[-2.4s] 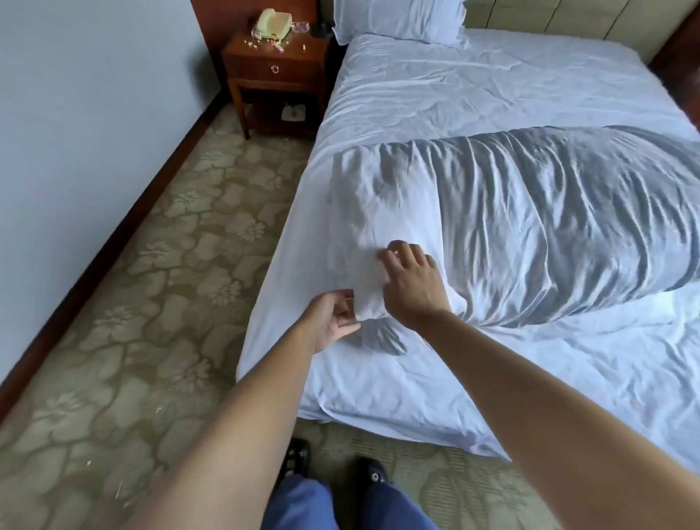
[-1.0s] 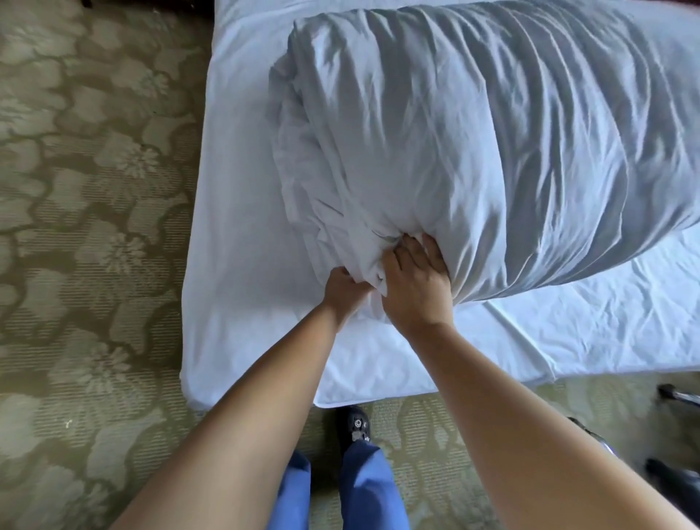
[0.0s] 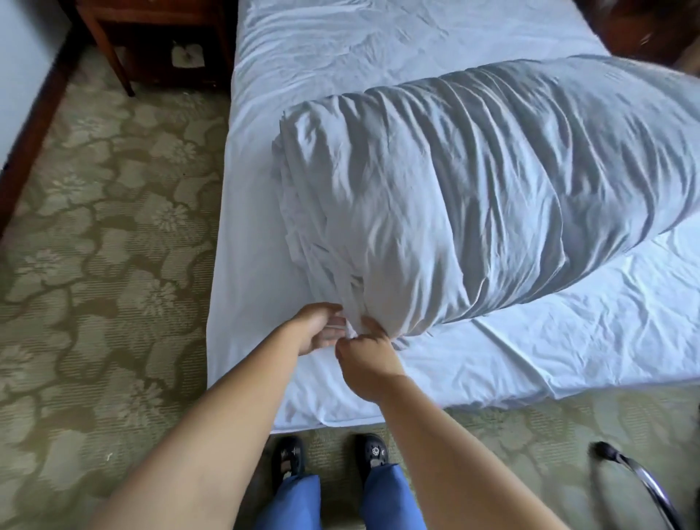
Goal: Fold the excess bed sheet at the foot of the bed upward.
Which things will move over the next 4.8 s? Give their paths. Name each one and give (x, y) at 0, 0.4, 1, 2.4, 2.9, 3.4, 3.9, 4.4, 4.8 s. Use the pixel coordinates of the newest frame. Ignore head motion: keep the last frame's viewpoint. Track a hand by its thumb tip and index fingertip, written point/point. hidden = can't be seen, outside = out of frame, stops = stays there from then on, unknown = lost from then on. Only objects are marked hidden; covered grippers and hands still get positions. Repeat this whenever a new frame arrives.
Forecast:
folded white duvet: (492, 191) (552, 190) (571, 174) (562, 175) (574, 176) (636, 162) outside (651, 171) (659, 162)
left hand: (343, 312)/(352, 314) (356, 263)/(367, 271) (390, 228)/(374, 220) (565, 212)/(552, 177) (626, 170)/(605, 149) (647, 216)/(634, 153) outside (673, 212)/(654, 177) (670, 183)/(644, 175)
right hand: (353, 358)/(349, 354) (402, 279)/(383, 242) (464, 256)/(437, 218) (613, 196)/(607, 151) (656, 150)/(636, 125) (691, 156)/(686, 122) outside outside/(682, 160) outside/(673, 152)

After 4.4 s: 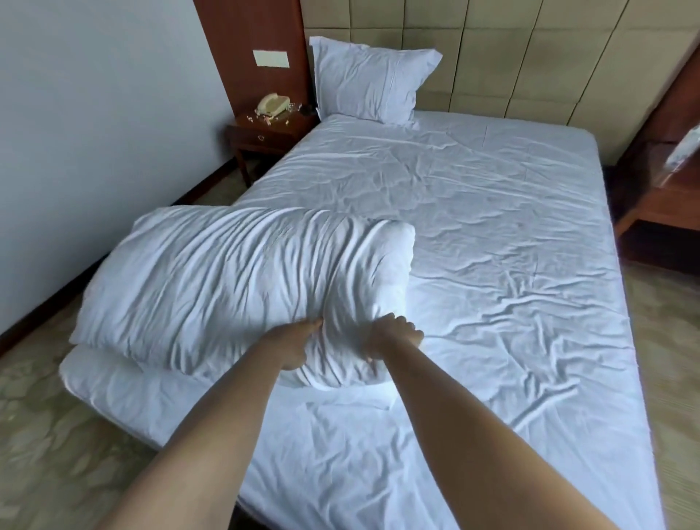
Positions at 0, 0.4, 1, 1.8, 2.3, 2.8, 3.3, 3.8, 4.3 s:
folded white duvet: (257, 295) (254, 288) (235, 278) (240, 295) (250, 296) (247, 295) (240, 293) (268, 288) (222, 282)
left hand: (299, 343)/(323, 313) (283, 313)/(302, 306) (297, 261)/(296, 242) (302, 301)/(302, 282) (319, 342)/(311, 313) (280, 325)/(286, 306) (202, 280)/(207, 258) (202, 282)/(212, 261) (170, 244)/(191, 235)
right hand: (372, 334)/(394, 315) (335, 312)/(332, 295) (309, 261)/(320, 239) (314, 308)/(332, 283) (326, 354)/(345, 312) (308, 341)/(333, 307) (218, 293)/(232, 274) (220, 295)/(239, 275) (184, 256)/(212, 246)

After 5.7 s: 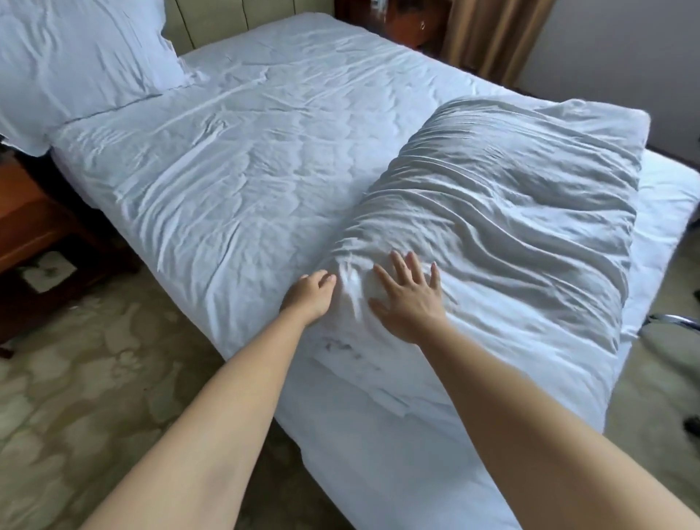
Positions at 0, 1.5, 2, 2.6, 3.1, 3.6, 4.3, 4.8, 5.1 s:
folded white duvet: (492, 229) (478, 227) (453, 224) (446, 220) (464, 228) (463, 215) (452, 216) (373, 195) (364, 212)
left hand: (333, 275)/(325, 271) (374, 246)/(365, 254) (362, 247)/(356, 255) (339, 208)/(344, 208) (380, 206)/(355, 197) (369, 220)/(355, 202) (370, 222)/(370, 232) (296, 197)/(306, 213) (286, 212)/(290, 222)
right hand: (369, 295)/(375, 258) (390, 249)/(418, 227) (372, 242)/(414, 224) (360, 218)/(377, 208) (400, 210)/(433, 199) (386, 224)/(417, 206) (392, 210)/(429, 198) (326, 195)/(359, 177) (296, 203)/(330, 184)

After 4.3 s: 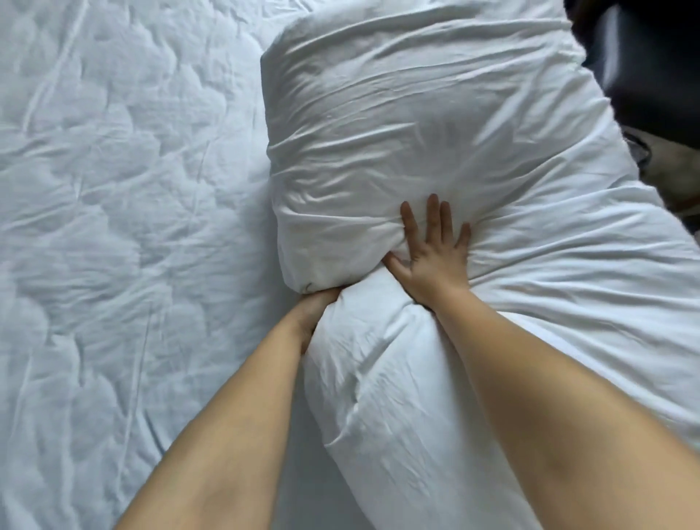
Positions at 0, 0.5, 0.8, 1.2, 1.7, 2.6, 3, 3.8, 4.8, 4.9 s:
folded white duvet: (470, 213) (397, 280) (378, 299) (379, 310) (360, 343) (353, 341) (239, 390) (19, 420) (89, 381) (73, 388)
left hand: (360, 283)/(354, 285) (271, 370)/(272, 349) (244, 378)/(239, 363) (160, 421)/(216, 392) (211, 385)/(243, 401) (234, 379)/(243, 385) (138, 429)/(149, 431) outside outside outside
right hand: (385, 252)/(407, 199) (299, 316)/(327, 252) (250, 355)/(281, 288) (240, 368)/(253, 304) (266, 361)/(278, 302) (258, 370)/(276, 302) (166, 427)/(212, 336) outside outside/(0, 332) outside

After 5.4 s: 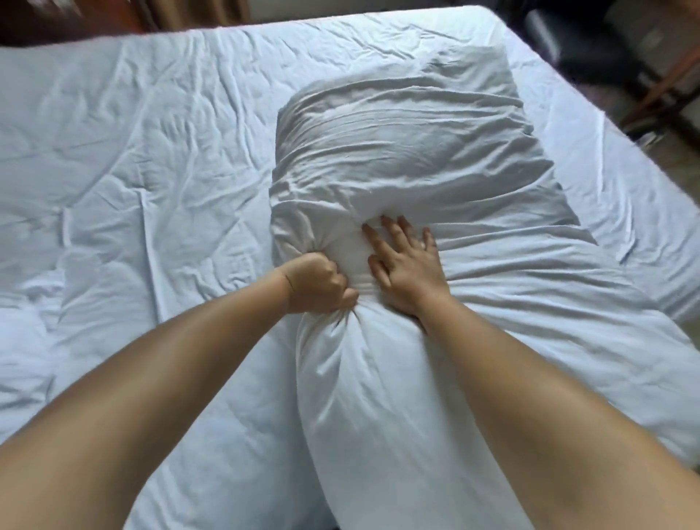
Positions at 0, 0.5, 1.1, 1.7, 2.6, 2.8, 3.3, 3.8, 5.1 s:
folded white duvet: (443, 246) (375, 274) (383, 283) (365, 279) (356, 247) (346, 251) (344, 274) (344, 274) (195, 310)
left hand: (345, 284)/(325, 292) (235, 356)/(232, 367) (278, 330)/(279, 329) (345, 397)/(328, 391) (245, 317)/(149, 322) (256, 315)/(158, 330) (267, 320)/(195, 355) (287, 340)/(201, 364) outside
right hand: (370, 255)/(365, 221) (295, 316)/(289, 274) (346, 336)/(337, 293) (382, 352)/(372, 330) (229, 289)/(178, 285) (236, 299)/(190, 306) (258, 323)/(204, 322) (278, 321)/(201, 330) outside

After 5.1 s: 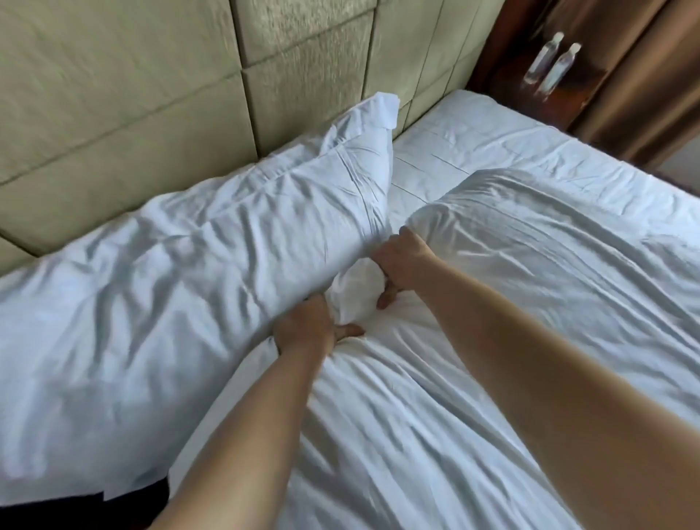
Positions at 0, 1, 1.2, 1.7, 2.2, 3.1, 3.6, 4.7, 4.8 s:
folded white duvet: (481, 366) (528, 467) (564, 526) outside outside (420, 358) stops
white pillow: (191, 295) (191, 295) (191, 295) (191, 295) (191, 295) (188, 308) (194, 317) (609, 512) (629, 520)
left hand: (365, 330)/(318, 303) (449, 521)/(423, 463) outside outside outside (215, 316)/(159, 220) (197, 290)/(195, 270) outside outside
right hand: (375, 311)/(373, 265) (482, 490)/(467, 430) outside outside outside/(468, 521) (273, 277)/(215, 193) (271, 242)/(265, 240) outside/(663, 439) outside/(686, 424)

